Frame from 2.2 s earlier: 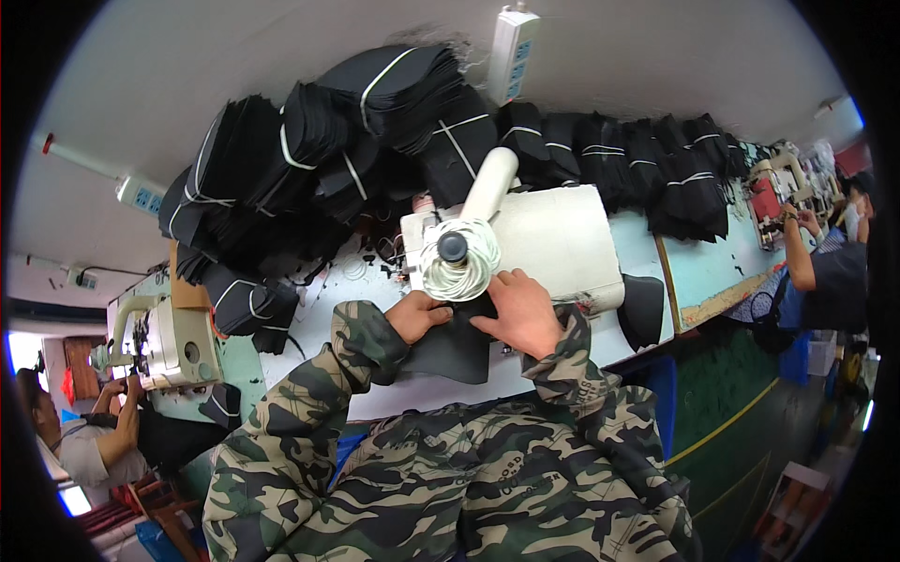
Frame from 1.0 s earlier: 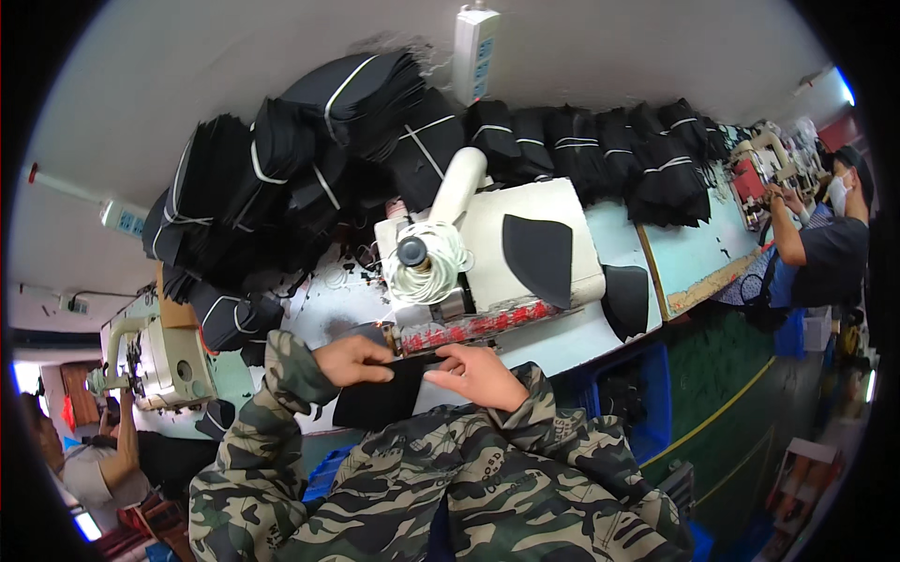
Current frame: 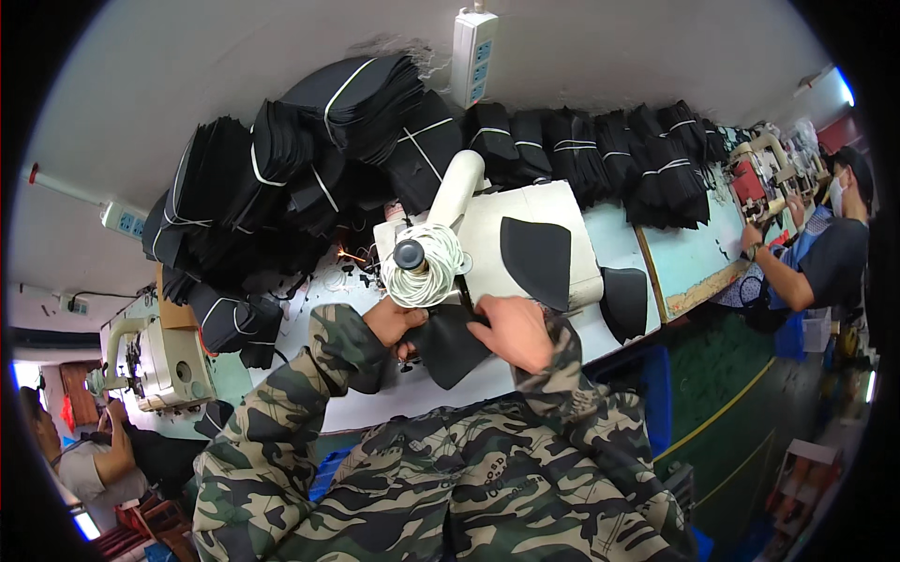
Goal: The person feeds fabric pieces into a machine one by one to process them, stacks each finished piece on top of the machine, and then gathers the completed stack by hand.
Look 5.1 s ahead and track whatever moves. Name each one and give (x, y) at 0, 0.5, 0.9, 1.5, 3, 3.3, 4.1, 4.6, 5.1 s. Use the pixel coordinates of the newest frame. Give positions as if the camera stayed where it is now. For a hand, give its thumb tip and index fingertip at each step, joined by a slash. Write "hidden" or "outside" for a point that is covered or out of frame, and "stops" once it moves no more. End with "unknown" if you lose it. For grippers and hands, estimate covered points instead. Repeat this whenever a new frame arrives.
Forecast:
black fabric piece: (450, 344) (549, 252) (550, 257) (550, 257) hidden hidden hidden hidden hidden
black fabric piece: hidden (373, 356) (401, 388) (420, 355) (553, 257) (553, 257) (553, 257) (553, 257) hidden
black fabric piece: hidden hidden hidden hidden (413, 388) (414, 378) (440, 348) (528, 287) (556, 261)
left hand: (428, 312)/(434, 310) (364, 348)/(356, 332) (408, 369)/(409, 365) (428, 316)/(433, 317) (423, 359)/(414, 366) (415, 348)/(418, 358) (435, 313)/(442, 310) (383, 300)/(376, 302) (361, 349)/(353, 341)
right hand: (478, 329)/(489, 315) (534, 307)/(540, 296) (441, 375)/(450, 371) (469, 316)/(477, 299) (441, 348)/(441, 348) (444, 352)/(447, 352) (466, 314)/(475, 295) (551, 314)/(551, 299) (451, 340)/(459, 320)

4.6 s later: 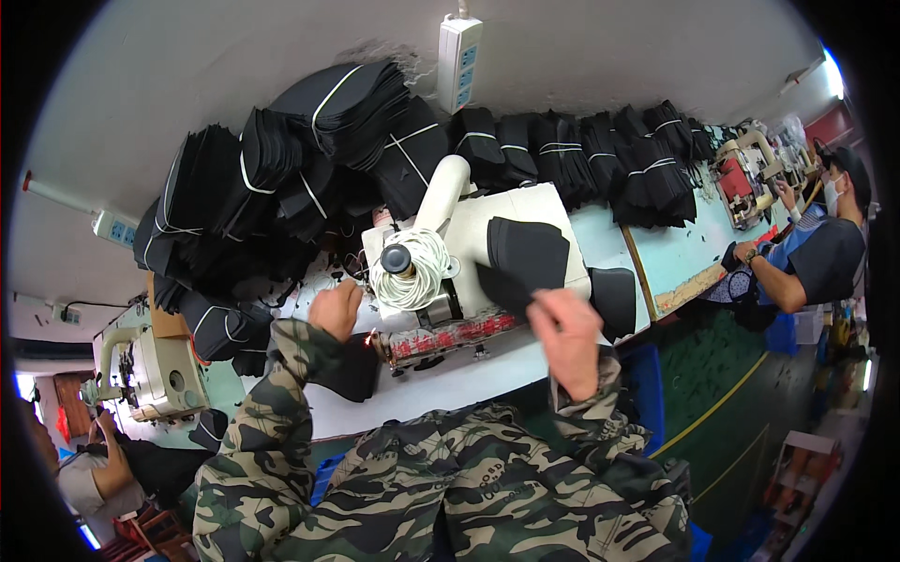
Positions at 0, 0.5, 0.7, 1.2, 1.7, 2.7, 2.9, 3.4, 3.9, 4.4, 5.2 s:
black fabric piece: (509, 289) (535, 262) (535, 262) (535, 262) (535, 262) hidden hidden hidden hidden hidden hidden
black fabric piece: (353, 370) (360, 374) (372, 395) (388, 365) (446, 349) (537, 263) (537, 263) (537, 263) hidden hidden hidden
black fabric piece: hidden hidden hidden hidden hidden (386, 386) (390, 362) (432, 350) (535, 263) stops
black fabric piece: hidden hidden hidden hidden hidden hidden hidden hidden (354, 369) (357, 407) (409, 360)
left hand: (367, 310)/(361, 312) (348, 360)/(339, 352) (382, 379)/(378, 381) (398, 332)/(401, 339) (414, 318)/(418, 323) (381, 368)/(386, 367) (384, 346)/(389, 347) (419, 322)/(426, 326) (354, 329)/(347, 322) (368, 383)/(364, 379) (410, 328)/(413, 333)
right hand: (533, 315)/(533, 300) (436, 345)/(443, 325) (432, 360)/(438, 350) (455, 324)/(462, 315) (469, 339)/(479, 329) (425, 275)/(428, 240) (466, 306)/(468, 289) (448, 319)/(460, 302) (546, 295)/(549, 281) (438, 378)/(445, 367) (452, 320)/(460, 303)

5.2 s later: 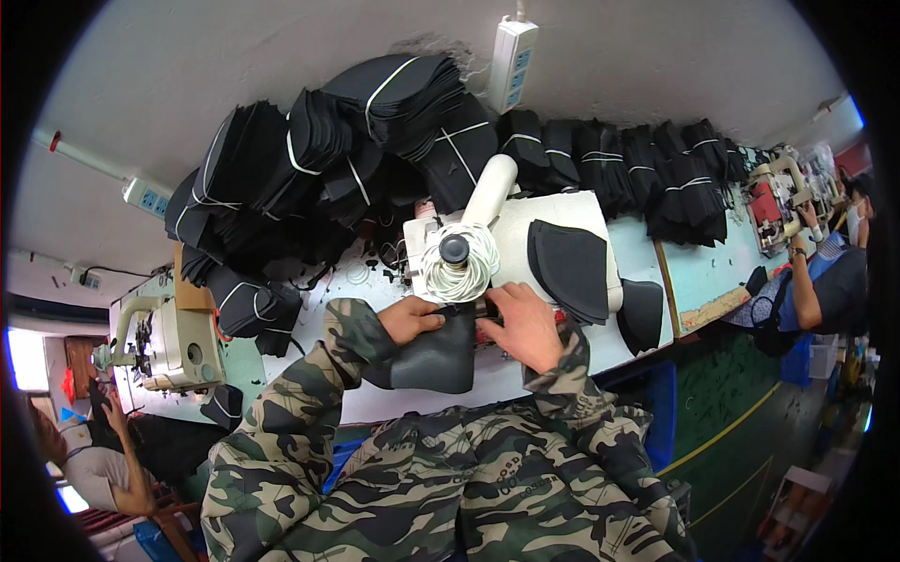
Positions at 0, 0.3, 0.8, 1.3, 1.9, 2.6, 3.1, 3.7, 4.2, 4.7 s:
black fabric piece: (436, 353) (466, 344) (577, 259) (580, 269) (580, 269) hidden hidden hidden hidden hidden
black fabric piece: hidden hidden (383, 358) (423, 387) (431, 356) (575, 267) (580, 266) (580, 266) (580, 266) hidden
black fabric piece: hidden hidden hidden hidden hidden (378, 363) (380, 372) (413, 357) (461, 346) (577, 267)
left hand: (440, 321)/(442, 327) (447, 313)/(451, 315) (380, 346)/(374, 330) (418, 370)/(414, 371) (441, 320)/(442, 324) (390, 312)/(384, 306) (379, 358)/(373, 344) (422, 324)/(417, 338) (450, 315)/(454, 317) (382, 320)/(374, 310)
right hand: (483, 317)/(493, 300) (488, 326)/(502, 317) (570, 304)/(576, 289) (455, 372)/(460, 362) (482, 320)/(490, 303) (582, 307)/(588, 290) (465, 368)/(469, 352) (476, 329)/(480, 323) (480, 320)/(494, 309) (590, 305)/(595, 288)

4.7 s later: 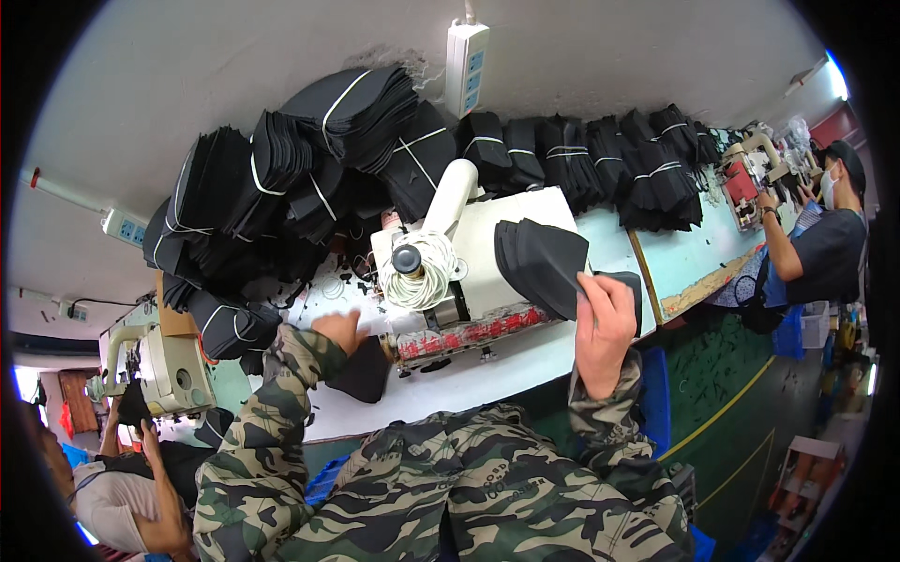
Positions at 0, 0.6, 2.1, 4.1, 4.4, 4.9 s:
black fabric piece: (361, 371) (394, 402) (571, 252) hidden hidden hidden
black fabric piece: hidden hidden (364, 371) (575, 241) (569, 262) (569, 262)
left hand: (363, 330)/(355, 321) (389, 386)/(385, 387) (367, 342)/(356, 331) (365, 342)/(352, 331) (363, 367)/(355, 347) (365, 363)/(358, 347)
right hand: (568, 302)/(572, 285) (440, 383)/(446, 366) (575, 297)/(577, 279) (576, 295)/(580, 279) (463, 362)/(467, 345) (458, 371)/(459, 355)

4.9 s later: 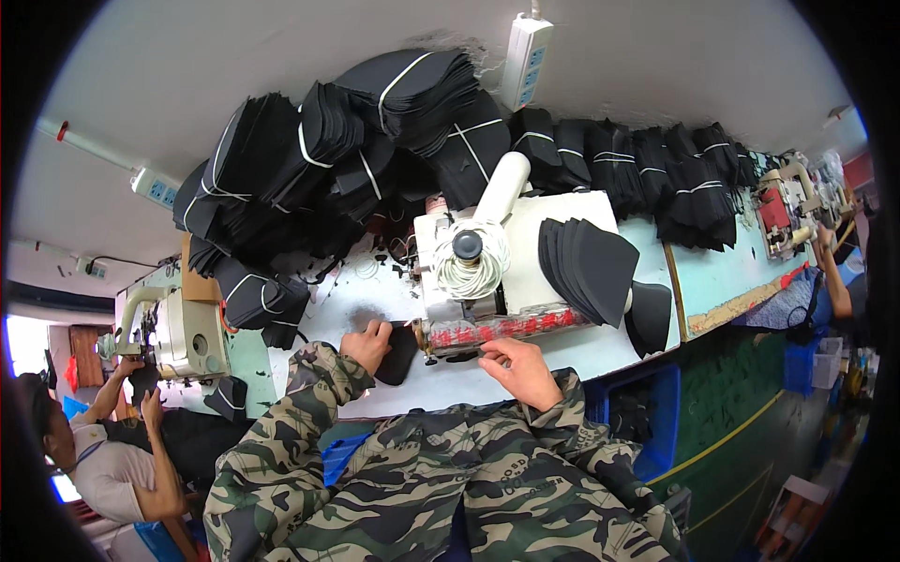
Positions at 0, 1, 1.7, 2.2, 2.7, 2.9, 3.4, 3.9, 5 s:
black fabric piece: (395, 355) (463, 347) (609, 262) (605, 267) (605, 267) (605, 267) (605, 267) hidden hidden
black fabric piece: hidden hidden (392, 354) (391, 391) (425, 366) (425, 357) (477, 343) (606, 259) (608, 268)
black fabric piece: hidden hidden hidden hidden hidden hidden hidden (392, 354) (431, 353)
left hand: (388, 348)/(383, 331) (460, 318)/(467, 315) (388, 336)/(384, 319) (405, 370)/(405, 365) (433, 332)/(429, 340) (433, 324)/(431, 330) (454, 313)/(462, 311) (390, 342)/(383, 326) (442, 319)/(440, 327)
right hand: (484, 365)/(487, 349) (491, 310)/(501, 295) (604, 302)/(612, 283) (514, 347)/(527, 324) (468, 338)/(474, 335) (492, 325)/(497, 319) (499, 327)/(510, 315) (604, 303)/(609, 286) (493, 321)/(501, 315)

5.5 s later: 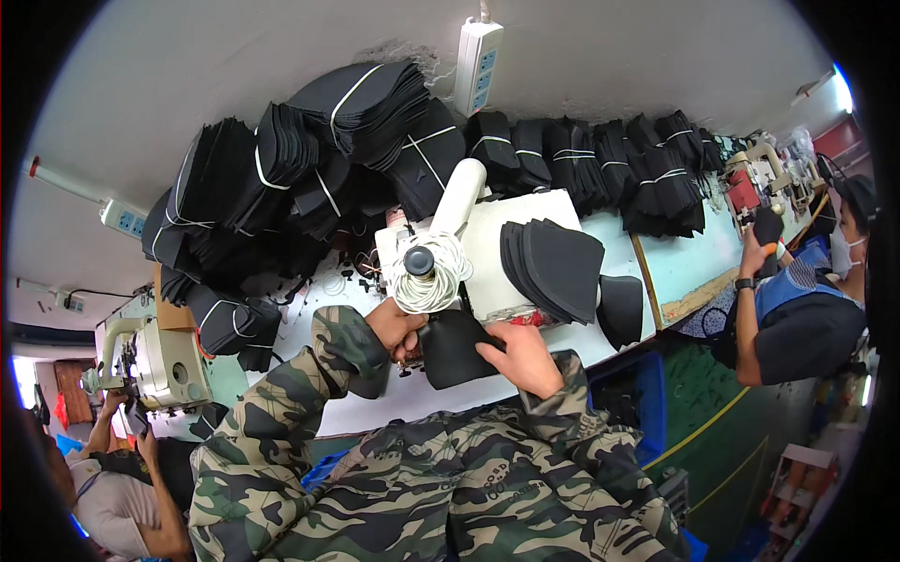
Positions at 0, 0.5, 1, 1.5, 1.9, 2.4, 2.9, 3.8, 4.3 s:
black fabric piece: (456, 348) (570, 262) (570, 262) (570, 262) (570, 262) hidden hidden hidden hidden
black fabric piece: hidden (368, 366) (407, 383) (417, 362) (451, 350) (571, 255) (572, 264) stops
black fabric piece: hidden hidden hidden hidden hidden (366, 368) (362, 385) (368, 408) (400, 369)
left hand: (419, 313)/(424, 321) (365, 362)/(361, 339) (407, 360)/(407, 358) (422, 321)/(427, 319) (421, 318)/(425, 323) (362, 357)/(356, 341) (366, 366)/(360, 360) (376, 371)/(376, 363) (407, 337)/(408, 341)
right hand: (482, 345)/(488, 334) (531, 322)/(536, 304) (432, 370)/(443, 370) (461, 325)/(468, 309) (473, 337)/(483, 327) (558, 304)/(565, 289) (451, 387)/(454, 371) (438, 383)/(440, 372) (455, 338)/(458, 331)

